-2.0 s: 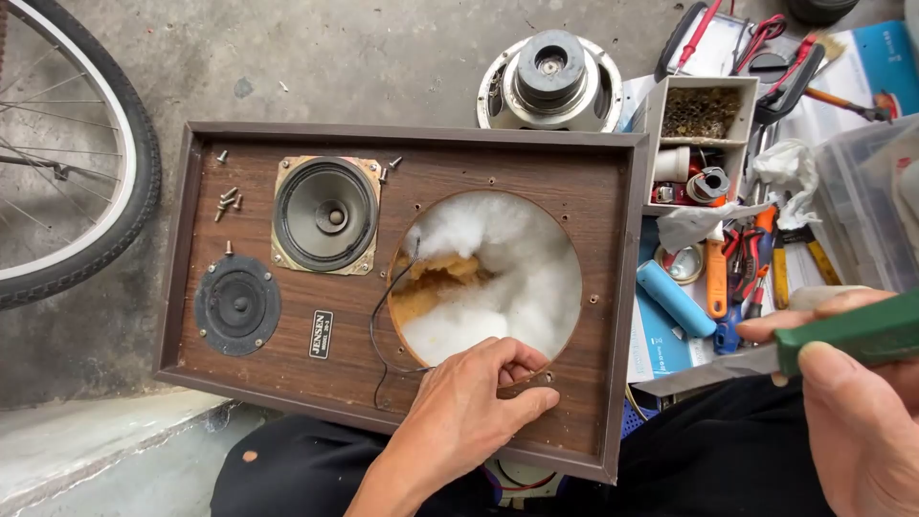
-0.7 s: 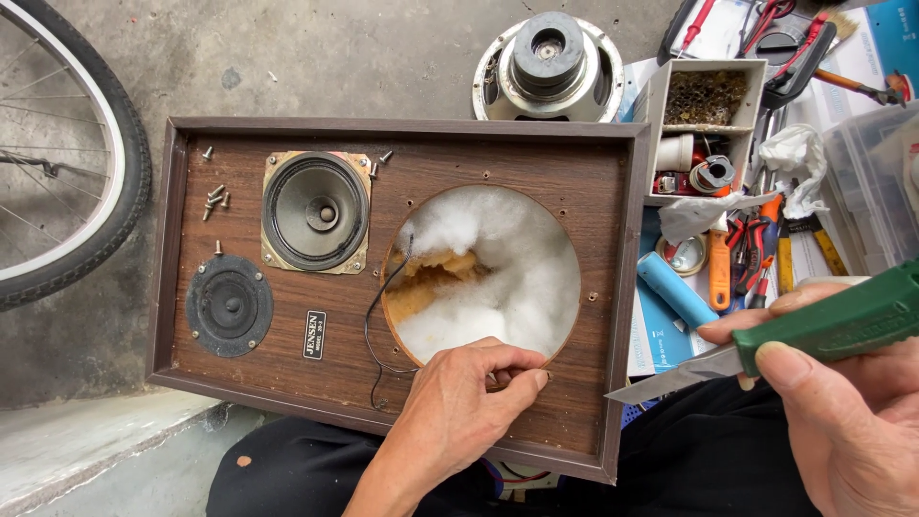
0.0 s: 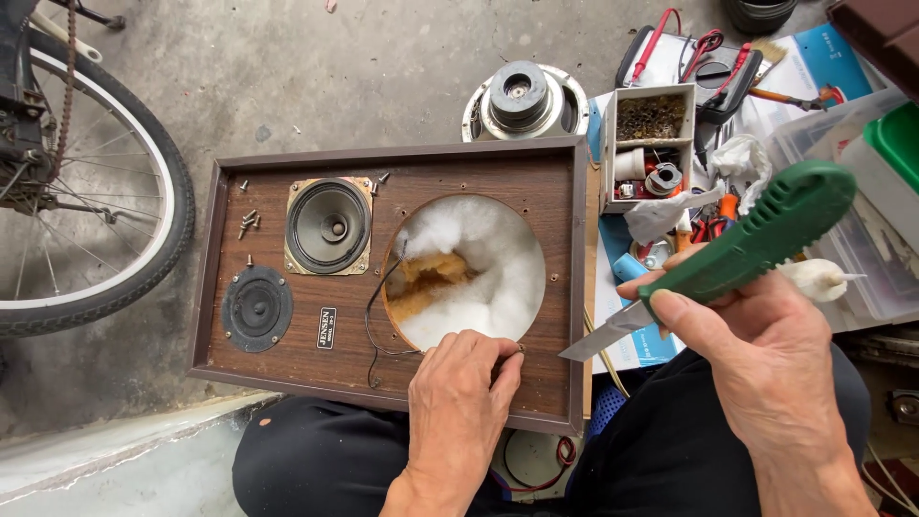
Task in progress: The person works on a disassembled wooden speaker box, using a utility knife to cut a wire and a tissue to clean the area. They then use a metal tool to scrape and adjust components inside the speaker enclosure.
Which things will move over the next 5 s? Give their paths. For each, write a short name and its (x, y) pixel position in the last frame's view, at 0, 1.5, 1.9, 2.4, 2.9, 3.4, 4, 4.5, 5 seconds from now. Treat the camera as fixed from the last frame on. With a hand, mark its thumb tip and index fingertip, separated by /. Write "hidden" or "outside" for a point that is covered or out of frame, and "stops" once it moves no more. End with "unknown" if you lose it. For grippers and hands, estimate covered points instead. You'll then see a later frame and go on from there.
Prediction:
green utility knife: (722, 261) (652, 340) (629, 398) (630, 414) (657, 380) outside (612, 296) (612, 296) hidden
crumpled white tissue: (661, 217) (661, 217) (661, 217) (661, 217) (661, 217) (661, 217) (661, 217) (708, 199) (525, 362)
thin wooden stick: (520, 348) (541, 396) (559, 428) (566, 432) (586, 384) hidden hidden hidden hidden
left hand: (514, 358)/(505, 358) (535, 402)/(527, 401) (542, 439)/(528, 444) (548, 459)/(547, 439) (532, 423)/(539, 424) (434, 120)/(464, 84) (447, 309)/(448, 272) (474, 314)/(445, 268) (443, 407)/(509, 309)
right hand: (661, 296)/(667, 265) (598, 391)/(613, 366) (580, 417)/(587, 387) (585, 421)/(597, 394) (592, 409)/(600, 390) outside (692, 249)/(676, 250) (754, 212)/(750, 205) (553, 370)/(532, 357)

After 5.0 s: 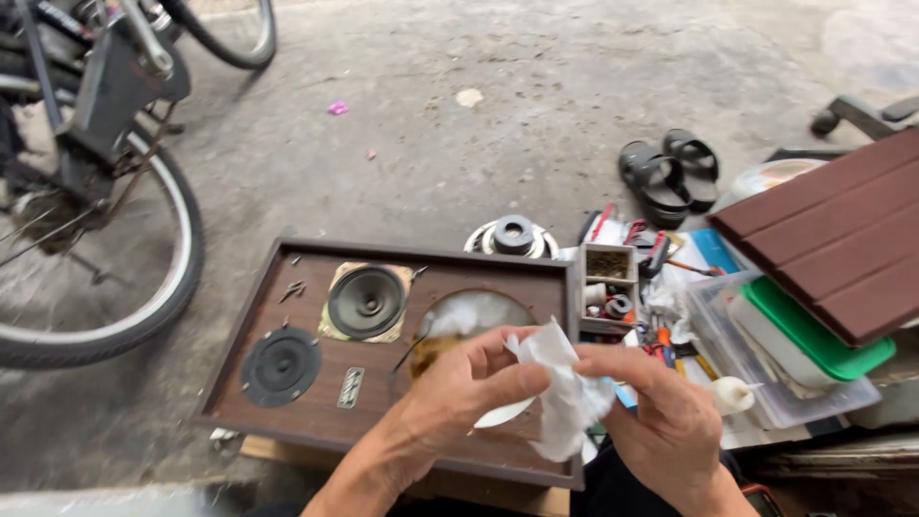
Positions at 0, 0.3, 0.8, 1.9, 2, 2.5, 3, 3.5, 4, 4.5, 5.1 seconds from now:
crumpled white tissue: (564, 388) (422, 310) (437, 342) (458, 335) (457, 335) (439, 334) (424, 346) (422, 343) (424, 350) (402, 360) (411, 379)
left hand: (545, 373)/(560, 342) (412, 286)/(403, 290) (434, 307)/(441, 311) (438, 299)/(447, 305) (436, 299)/(446, 303) (437, 311)/(434, 322) (427, 334)/(431, 342) (416, 319)/(426, 314) (431, 322)/(437, 325) (414, 352)/(394, 371) (431, 338)/(423, 354)
right hand: (591, 384)/(582, 367) (502, 249)/(492, 215) (452, 288)/(458, 297) (469, 282)/(466, 286) (467, 281)/(464, 284) (461, 285)/(462, 292) (442, 319)/(443, 330) (444, 302)/(440, 306) (436, 308)/(432, 313) (429, 354)/(409, 289) (423, 333)/(423, 337)

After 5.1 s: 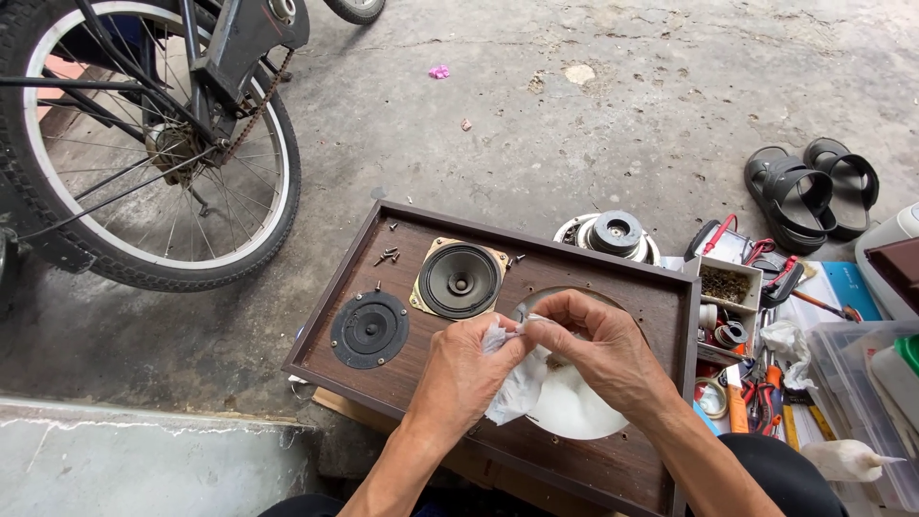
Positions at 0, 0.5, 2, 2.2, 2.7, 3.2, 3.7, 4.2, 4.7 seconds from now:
crumpled white tissue: (517, 373) (471, 387) (392, 366) stops
small rolled strip of tissue: hidden (585, 299) (606, 428) (611, 430) (603, 426) (602, 433) (608, 438) (612, 435) (642, 444)
left hand: (542, 334)/(525, 348) (479, 357)/(472, 366) (576, 437)/(596, 435) (582, 442)/(604, 445) (598, 437)/(603, 428) (608, 441)/(613, 430) (603, 451)/(610, 441) (608, 445)/(613, 445) (614, 463)/(638, 428)
right hand: (529, 326)/(526, 329) (578, 289)/(572, 289) (630, 424)/(596, 411) (607, 434)/(600, 413) (614, 434)/(604, 419) (625, 443)/(614, 437) (612, 453)/(606, 448) (622, 452)/(619, 442) (648, 469)/(638, 425)

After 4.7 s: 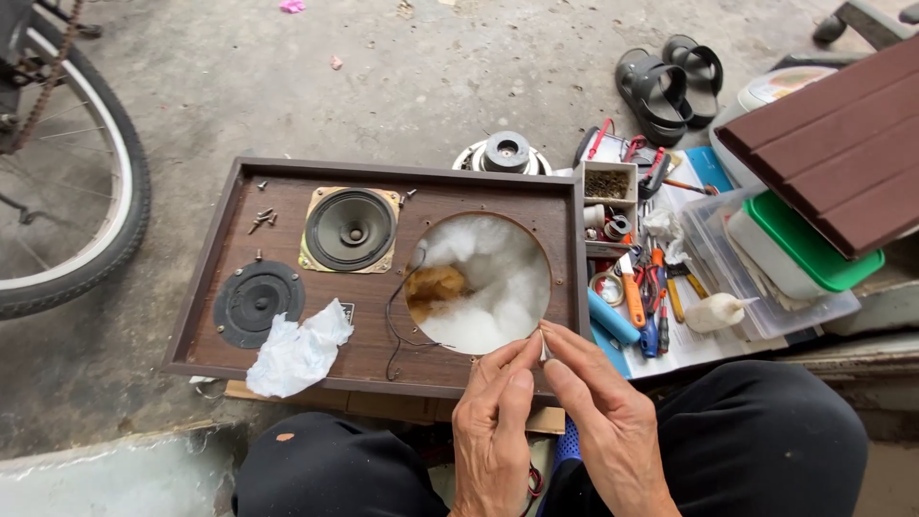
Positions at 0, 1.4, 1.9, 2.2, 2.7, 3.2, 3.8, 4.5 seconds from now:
small rolled strip of tissue: (544, 349) (480, 335) (477, 344) (479, 344) (486, 345) (506, 350) (456, 335) (544, 335)
left hand: (519, 374)/(540, 336) (485, 341)/(478, 337) (483, 350)/(475, 344) (477, 353)/(473, 344) (487, 353)/(483, 344) (508, 357)/(504, 348) (450, 343)/(448, 336) (540, 340)/(546, 336)
right hand: (552, 371)/(540, 333) (610, 378)/(607, 386) (617, 351)/(618, 346) (612, 352)/(616, 347) (609, 350)/(614, 344) (627, 331)/(654, 304) (646, 311)/(654, 296) (608, 362)/(593, 308)

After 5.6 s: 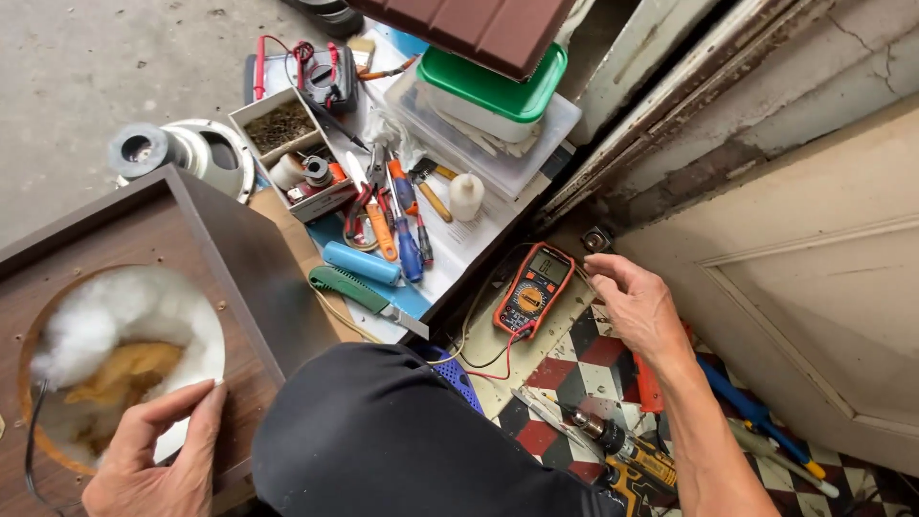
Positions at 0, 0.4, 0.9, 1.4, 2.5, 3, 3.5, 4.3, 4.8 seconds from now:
small rolled strip of tissue: (218, 382) (230, 379) (180, 409) (132, 423) (140, 422) (141, 427) (153, 408) (168, 414) (152, 420)
metal tweezers: (553, 419) (539, 412) (463, 407) (117, 386) (104, 426) (91, 421) (93, 416) (107, 439) (110, 433)
left hand: (209, 387)/(205, 386) (223, 389)/(217, 382) (189, 420)/(187, 393) (162, 424)/(181, 409) (156, 430)/(140, 380) (158, 431)/(150, 390) (178, 420)/(186, 413) (188, 416)/(197, 405) (166, 426)/(161, 421)
right hand: (598, 279)/(583, 261) (542, 415)/(551, 412) unknown

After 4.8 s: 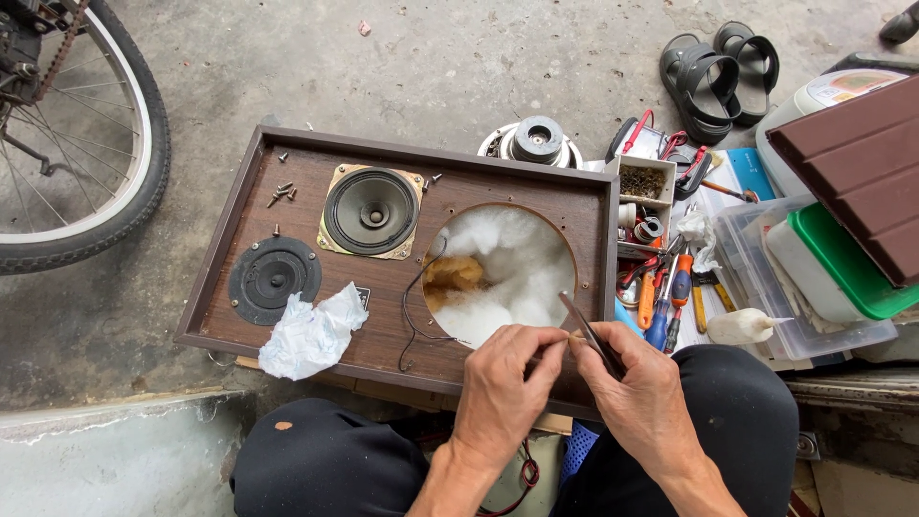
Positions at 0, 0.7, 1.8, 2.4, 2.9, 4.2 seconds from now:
small rolled strip of tissue: (569, 337) hidden (380, 323) stops
tiny twisted tissue plug: hidden (594, 336) (578, 368) (573, 369) (575, 380) (583, 381)
metal tweezers: (592, 336) (632, 343) (615, 353) (621, 367) (615, 412) (627, 376)
left hand: (562, 346)/(563, 341) (394, 323)/(397, 317) (573, 373)/(577, 371) (571, 377)/(574, 371) (565, 384)/(585, 380) (545, 365)/(554, 351)
right hand: (581, 348)/(575, 347) (606, 336)/(593, 344) (586, 372)/(579, 367) (588, 379)/(583, 382) (584, 398)/(583, 385) (592, 384)/(591, 390)

